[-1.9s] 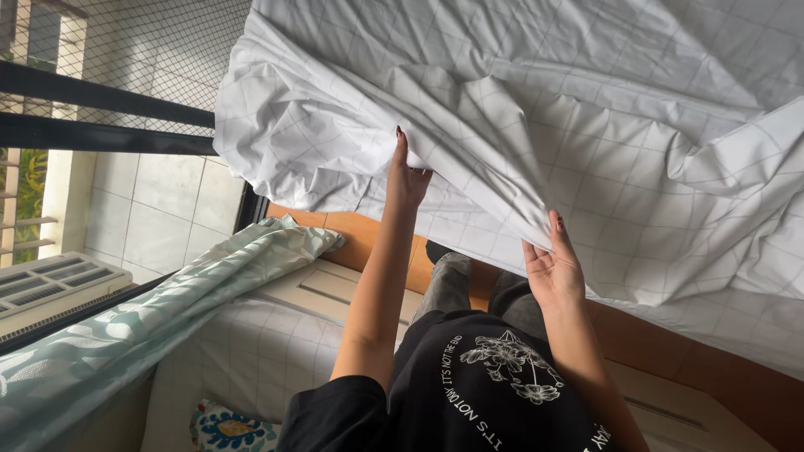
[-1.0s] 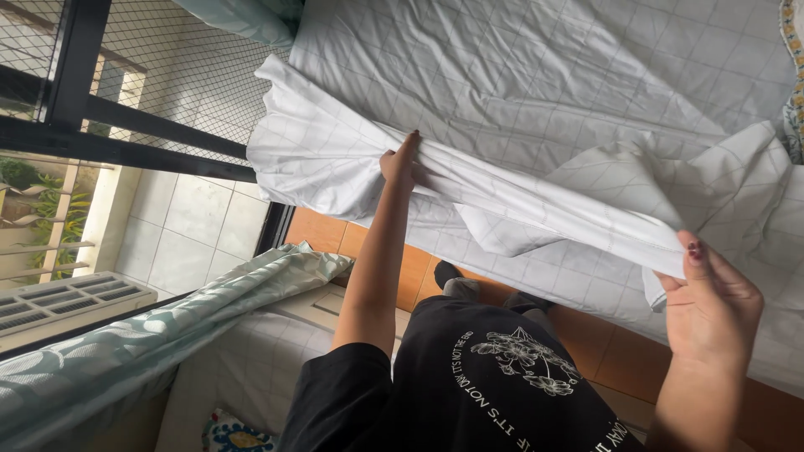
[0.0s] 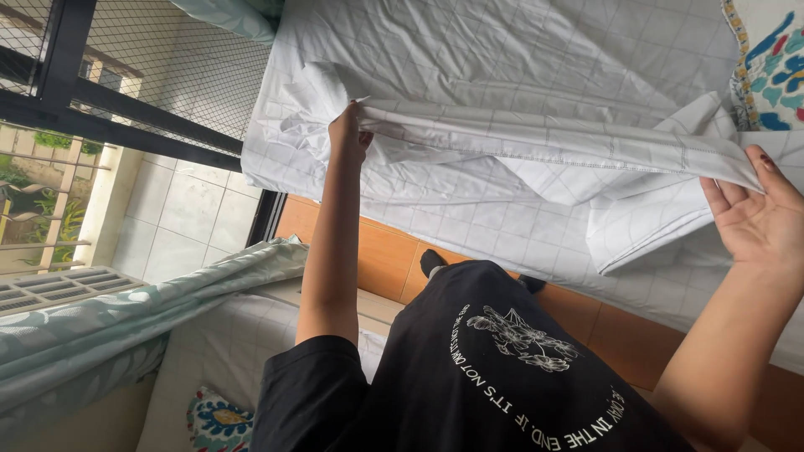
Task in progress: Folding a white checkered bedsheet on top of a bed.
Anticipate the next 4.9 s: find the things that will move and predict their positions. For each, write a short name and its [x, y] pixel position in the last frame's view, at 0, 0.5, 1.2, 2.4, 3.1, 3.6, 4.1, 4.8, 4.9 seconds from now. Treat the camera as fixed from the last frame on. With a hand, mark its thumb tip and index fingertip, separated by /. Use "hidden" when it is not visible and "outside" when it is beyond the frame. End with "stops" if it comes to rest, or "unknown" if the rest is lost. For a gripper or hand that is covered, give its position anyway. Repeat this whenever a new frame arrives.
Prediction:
white checkered bedsheet: [565, 153] [541, 122] [541, 155] [541, 163] [544, 160] [541, 161] [588, 115] [571, 194] [578, 184]
left hand: [354, 100]/[362, 105] [336, 113]/[341, 109] [347, 149]/[354, 149] [389, 189]/[392, 187] [375, 185]/[377, 188] [369, 193]/[370, 199] [351, 64]/[350, 80] [369, 198]/[367, 209] [363, 163]/[361, 169]
right hand: [767, 163]/[751, 149] [726, 152]/[725, 125] [682, 196]/[681, 176] [667, 206]/[667, 184] [670, 199]/[672, 180] [662, 216]/[665, 198] [730, 119]/[734, 94] [595, 240]/[592, 228] [626, 206]/[624, 189]

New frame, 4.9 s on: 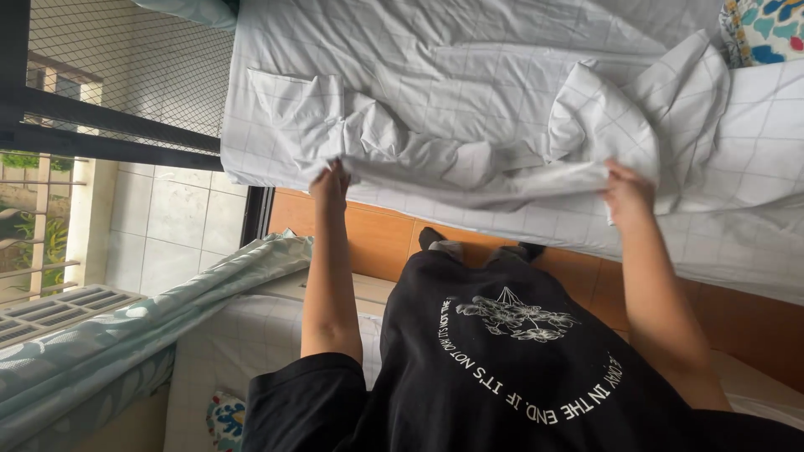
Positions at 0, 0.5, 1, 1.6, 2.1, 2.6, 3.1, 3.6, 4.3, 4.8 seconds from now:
white checkered bedsheet: [559, 163] [531, 111] [531, 158] [513, 154] [508, 155] [502, 155] [479, 140] [501, 139] [530, 137] [540, 151]
left hand: [338, 163]/[336, 170] [337, 181]/[336, 169] [376, 228]/[376, 228] [378, 214]/[381, 213] [376, 208]/[376, 209] [360, 175]/[359, 167] [341, 130]/[333, 120] [340, 128]/[322, 122] [312, 111]/[299, 110] [332, 163]/[342, 163]
right hand: [610, 180]/[607, 163] [695, 182]/[708, 154] [598, 253]/[593, 247] [441, 236]/[434, 229] [422, 207]/[419, 201] [435, 214]/[436, 207] [472, 191]/[473, 182] [512, 169]/[516, 156] [581, 155]/[589, 141] [621, 194]/[626, 181]

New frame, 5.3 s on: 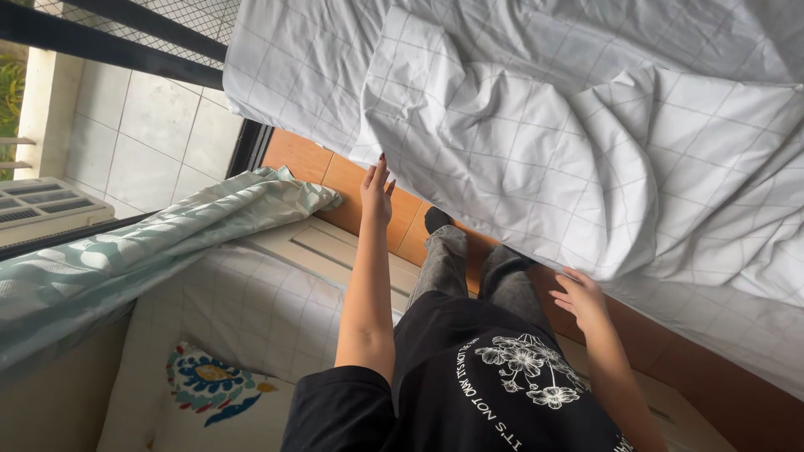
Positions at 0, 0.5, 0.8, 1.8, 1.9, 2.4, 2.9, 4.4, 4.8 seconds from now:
white checkered bedsheet: [590, 176] [562, 168] [556, 155] [575, 149] [577, 148] [545, 163] [498, 175] [503, 164] [535, 167]
left hand: [378, 164]/[380, 159] [393, 157]/[402, 148] [372, 159]/[388, 150] [387, 169]/[400, 165] [376, 178]/[383, 177] [354, 203]/[348, 203] [350, 213]/[316, 215] [337, 208]/[341, 208] [346, 201]/[353, 203]
right hand: [565, 274]/[568, 267] [417, 164]/[418, 133] [433, 121]/[427, 119] [523, 62]/[518, 51] [524, 64]/[522, 50] [494, 98]/[524, 60] [389, 154]/[390, 150] [396, 236]/[395, 222] [502, 234]/[499, 237]

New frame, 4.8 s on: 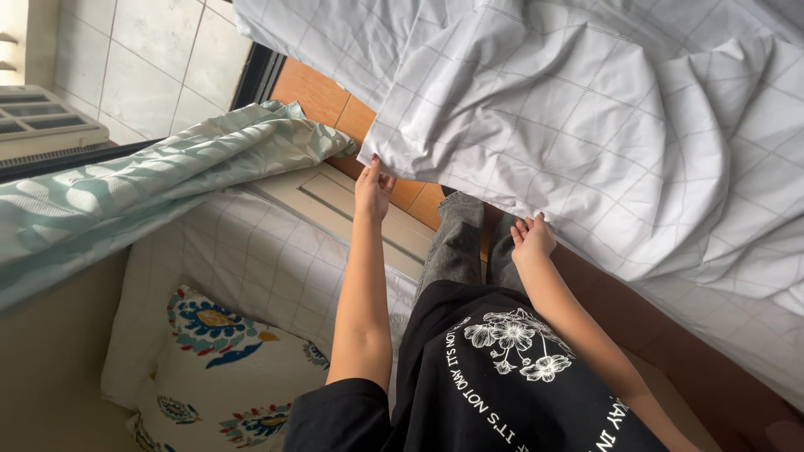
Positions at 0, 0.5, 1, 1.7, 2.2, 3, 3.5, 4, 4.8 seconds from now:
white checkered bedsheet: [597, 144] [614, 149] [612, 144] [617, 152] [616, 153] [604, 144] [613, 129] [675, 47] [738, 98]
left hand: [375, 157]/[382, 160] [368, 151]/[372, 149] [361, 151]/[365, 150] [351, 142]/[356, 141] [331, 141]/[338, 150] [307, 103]/[315, 119] [323, 82]/[328, 94] [359, 29]/[366, 39] outside
right hand: [541, 214]/[536, 217] [615, 229]/[602, 235] [582, 238]/[574, 246] [590, 237]/[585, 236] [582, 232]/[578, 229] [583, 211]/[577, 210] [601, 205]/[593, 205] outside outside

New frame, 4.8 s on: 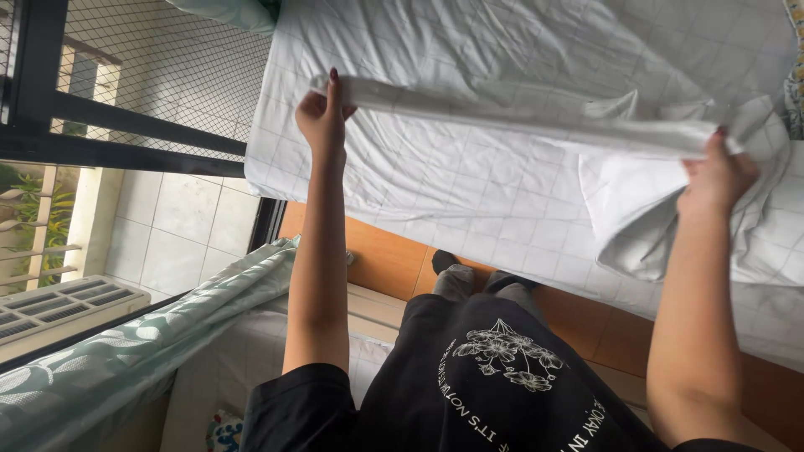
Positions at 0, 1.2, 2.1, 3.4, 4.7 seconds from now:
white checkered bedsheet: [590, 144] [560, 164] [550, 163] [543, 152] [542, 160]
left hand: [332, 73]/[341, 86] [338, 174]/[318, 173] [376, 53]/[373, 87] [407, 86]/[391, 75] [349, 36]/[343, 30]
right hand: [716, 133]/[715, 136] [572, 244]/[572, 259] [592, 100]/[620, 78] [593, 112]/[611, 84] [619, 109]/[645, 98]

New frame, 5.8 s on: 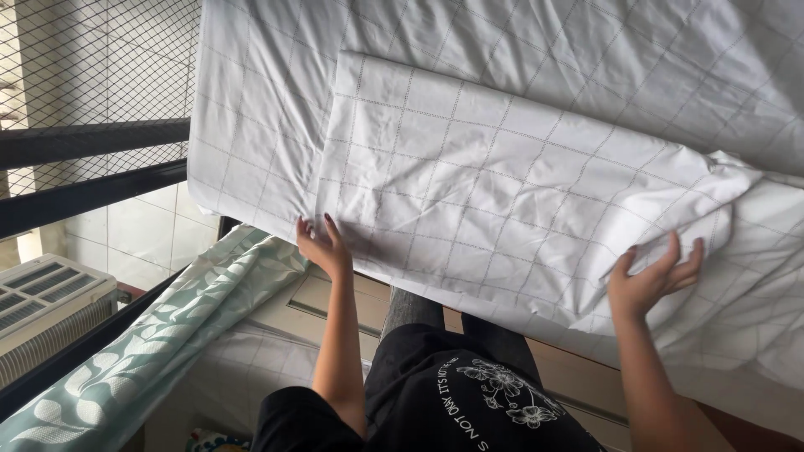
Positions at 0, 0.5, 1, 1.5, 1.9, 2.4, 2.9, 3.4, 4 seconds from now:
white checkered bedsheet: [572, 213] [535, 212] [506, 204] [520, 211] [518, 194] [518, 194] [518, 194] [516, 189] [532, 203]
left hand: [328, 219]/[298, 218] [319, 233]/[323, 255] [321, 248]/[317, 257] [415, 238]/[426, 208] [266, 189]/[236, 169] [326, 185]/[307, 157] [420, 186]/[405, 150] [330, 93]/[311, 76] [358, 64]/[347, 71]
right hand: [633, 253]/[672, 237] [407, 185]/[414, 153] [455, 211]/[463, 175] [431, 222]/[449, 189] [598, 262]/[644, 255] [531, 229]/[560, 205] [405, 156]/[412, 117] [590, 179]/[625, 156] [441, 134]/[464, 101]

